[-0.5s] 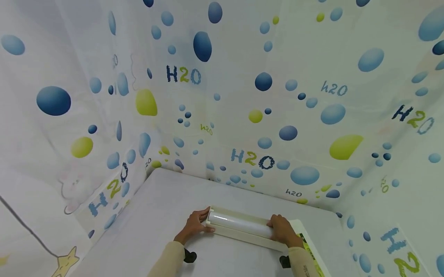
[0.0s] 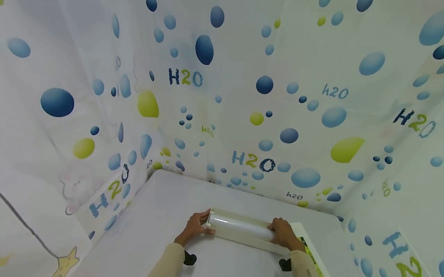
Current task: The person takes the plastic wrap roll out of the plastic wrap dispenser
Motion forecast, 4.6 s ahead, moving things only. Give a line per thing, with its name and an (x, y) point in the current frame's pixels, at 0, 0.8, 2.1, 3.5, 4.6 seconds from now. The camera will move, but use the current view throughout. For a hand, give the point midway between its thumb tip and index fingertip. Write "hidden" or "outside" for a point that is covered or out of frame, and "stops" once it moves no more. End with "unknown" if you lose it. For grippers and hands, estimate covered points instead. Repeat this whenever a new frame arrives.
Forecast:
plastic wrap roll: (243, 226) (244, 227) (246, 221) (249, 212) (250, 206)
right hand: (264, 235) (266, 233) (267, 230) (268, 223) (270, 215)

